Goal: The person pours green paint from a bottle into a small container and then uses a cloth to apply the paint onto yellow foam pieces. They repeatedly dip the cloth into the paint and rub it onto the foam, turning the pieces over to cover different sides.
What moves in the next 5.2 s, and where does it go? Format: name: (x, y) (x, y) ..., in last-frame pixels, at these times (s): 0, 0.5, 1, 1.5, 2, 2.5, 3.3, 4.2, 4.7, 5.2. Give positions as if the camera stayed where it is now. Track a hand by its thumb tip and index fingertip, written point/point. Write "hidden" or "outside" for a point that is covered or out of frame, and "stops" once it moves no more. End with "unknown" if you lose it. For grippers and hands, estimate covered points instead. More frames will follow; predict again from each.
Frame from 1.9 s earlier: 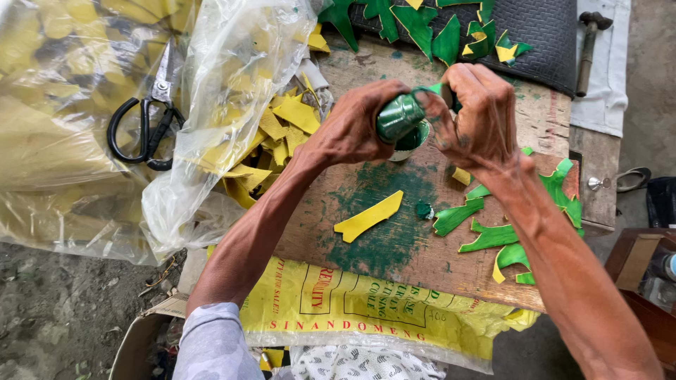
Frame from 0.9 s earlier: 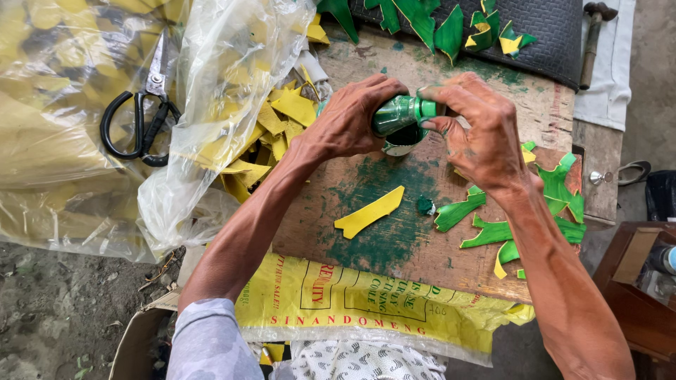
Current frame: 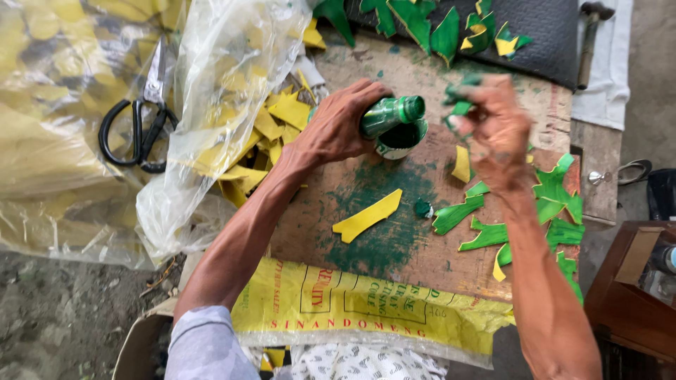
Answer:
green paint bottle: (378, 117) (349, 107) (347, 107) (349, 108) (347, 107) (353, 114) (364, 121) (361, 122) (367, 118) (372, 118)
green bottle cap: (461, 108) (438, 133) (448, 128) (454, 126) (451, 124) (438, 120) (424, 125) (423, 127) (431, 122) (436, 122)
left hand: (375, 147)/(391, 100) (358, 114)/(379, 97) (369, 118)/(380, 106) (371, 118)/(381, 106) (370, 118)/(381, 106) (360, 122)/(382, 104) (368, 142)/(392, 111) (367, 150)/(390, 114) (375, 137)/(399, 106) (381, 137)/(405, 103)
right hand: (456, 123)/(457, 106) (424, 132)/(425, 128) (450, 129)/(441, 124) (453, 128)/(446, 122) (451, 121)/(449, 113) (432, 138)/(438, 110) (436, 131)/(424, 121) (421, 139)/(423, 120) (428, 123)/(436, 121) (430, 129)/(445, 107)

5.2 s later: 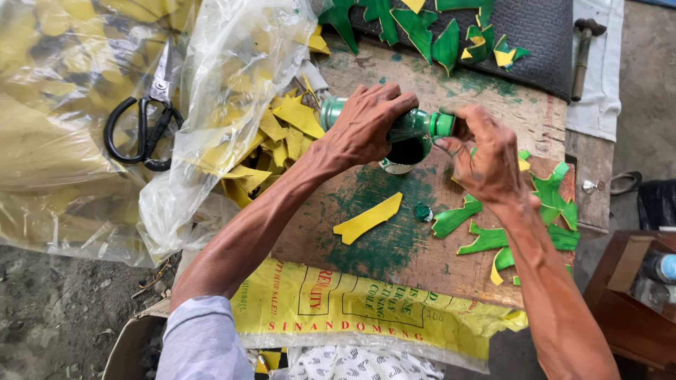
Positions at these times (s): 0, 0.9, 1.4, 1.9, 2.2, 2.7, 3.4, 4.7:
green paint bottle: (378, 119) (383, 100) (383, 87) (382, 49) (379, 55) (364, 67) stops
green bottle cap: (444, 125) (453, 109) (444, 106) (383, 16) (385, 26) (377, 27) stops
small paint-soaked cloth wad: (424, 213) (424, 213) (424, 213) (430, 212) (430, 214) (430, 180) (405, 176) (406, 176)
left hand: (387, 138)/(412, 105) (408, 105)/(421, 79) (407, 90)/(421, 68) (402, 74)/(378, 24) (390, 85)/(371, 37) (381, 130)/(375, 107) (400, 180)/(401, 170) (396, 179)/(397, 164)
right hand: (436, 132)/(452, 111) (452, 97)/(459, 121) (470, 100)/(445, 131) (425, 214)/(434, 204) (419, 216)/(426, 208) (440, 187)/(437, 174) (411, 194)/(418, 179) (421, 178)/(421, 171)

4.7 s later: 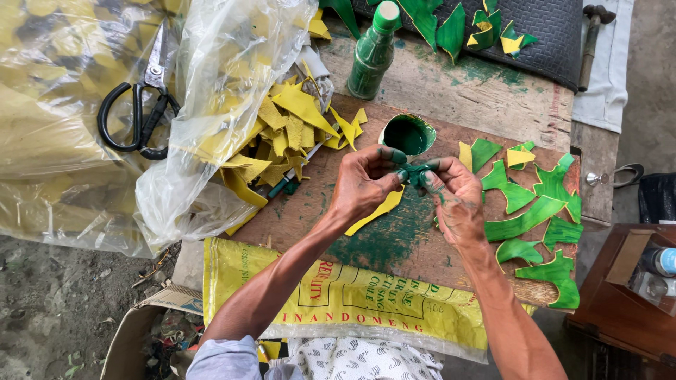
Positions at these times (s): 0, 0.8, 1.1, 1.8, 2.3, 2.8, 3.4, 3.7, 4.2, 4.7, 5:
small paint-soaked cloth wad: (413, 174) (411, 176) (409, 174) (410, 175) (413, 173) (417, 174) (413, 180) (414, 183) (407, 178) (408, 187) (417, 176)
left hand: (402, 176)/(403, 160) (401, 171)/(395, 156) (395, 172)/(394, 157) (399, 175)/(394, 162) (400, 172)/(396, 163) (398, 186)/(406, 168) (399, 182)/(401, 159) (399, 190)/(395, 165) (395, 183)/(396, 167) (397, 183)/(392, 161) (390, 187)/(385, 162)
right hand: (427, 176)/(427, 168) (425, 183)/(422, 170) (422, 183)/(422, 171) (417, 189)/(421, 166) (418, 184)/(420, 166) (424, 184)/(424, 171) (420, 184)/(421, 171) (417, 187)/(421, 177) (416, 187)/(423, 174) (419, 193)/(420, 184) (424, 184)/(427, 169)

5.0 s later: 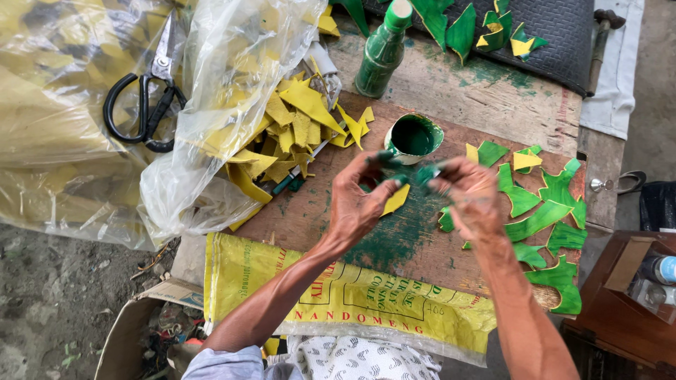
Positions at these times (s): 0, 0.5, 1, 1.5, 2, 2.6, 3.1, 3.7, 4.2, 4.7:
small paint-soaked cloth wad: (425, 175) (418, 136) (419, 136) (418, 131) (391, 212) (374, 222) (374, 219) (365, 216) (383, 205) (387, 212)
long notched foam strip: (392, 203) (367, 205) (366, 207) (372, 206) (385, 199) (379, 204) (382, 206) (389, 204) (395, 207) (395, 202)
left hand: (395, 185)/(391, 160) (353, 220)/(344, 191) (332, 234)/(332, 204) (337, 229)/(338, 205) (352, 229)/(359, 205) (352, 224)/(354, 192) (351, 227)/(350, 187) (347, 226)/(338, 178) (368, 239)/(366, 194) (369, 240)/(359, 195)
right hand: (430, 183)/(434, 168) (419, 145)/(421, 131) (417, 143)/(417, 132) (416, 142)/(420, 132) (392, 219)/(394, 209) (374, 228)/(381, 221) (373, 222)/(380, 216) (367, 224)/(375, 217) (378, 211)/(388, 205) (385, 215)/(397, 215)

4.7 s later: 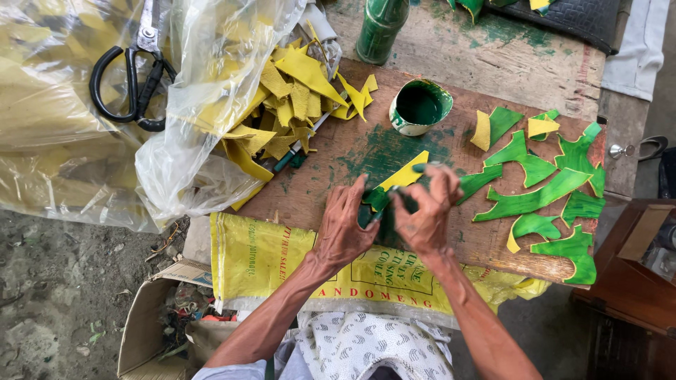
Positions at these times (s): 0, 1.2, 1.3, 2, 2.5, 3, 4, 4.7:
small paint-soaked cloth wad: (394, 190) (401, 172) (394, 179) (409, 170) (409, 164) (425, 134) (447, 73) (411, 137)
small round paint cup: (420, 107) (420, 107) (420, 107) (420, 107) (420, 107) (420, 107) (444, 47) (438, 49)
long notched foam strip: (398, 179) (403, 162) (404, 166) (405, 170) (402, 171) (404, 174) (407, 167) (403, 150)
left hand: (375, 219)/(364, 172) (383, 200)/(372, 150) (383, 206)/(373, 156) (385, 208)/(374, 159) (383, 208)/(371, 163) (384, 208)/(371, 159) (384, 205)/(374, 154) (386, 189)/(367, 133)
right hand: (391, 193)/(404, 194) (399, 183)/(411, 178) (396, 185)/(406, 180) (404, 173)/(420, 174) (407, 170)/(420, 168) (426, 143)/(431, 133) (447, 80)/(454, 70) (409, 138)/(420, 141)

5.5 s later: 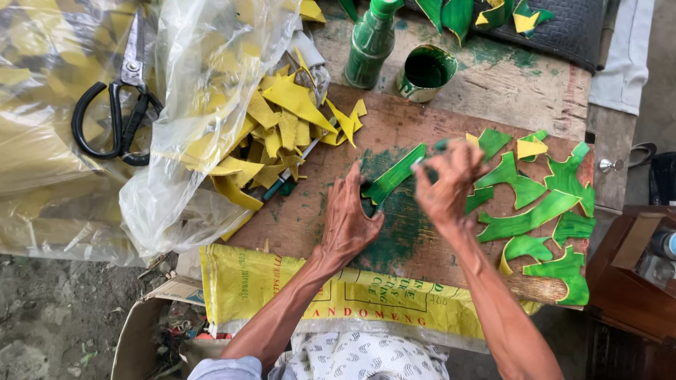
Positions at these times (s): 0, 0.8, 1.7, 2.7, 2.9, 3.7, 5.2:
small paint-soaked cloth wad: (417, 163) (382, 196) (379, 188) (372, 179) (367, 182) (384, 182) (407, 158)
left hand: (377, 209)/(357, 158) (352, 196)/(346, 158) (351, 197)/(344, 159) (340, 189)/(326, 150) (340, 190)/(325, 149) (370, 209)/(350, 162) (369, 211)/(345, 165)
right hand: (420, 160)/(432, 162) (379, 198)/(386, 192) (377, 197)/(385, 191) (368, 186)/(380, 183) (365, 193)/(376, 188) (383, 187)/(392, 183) (392, 178)/(404, 178)

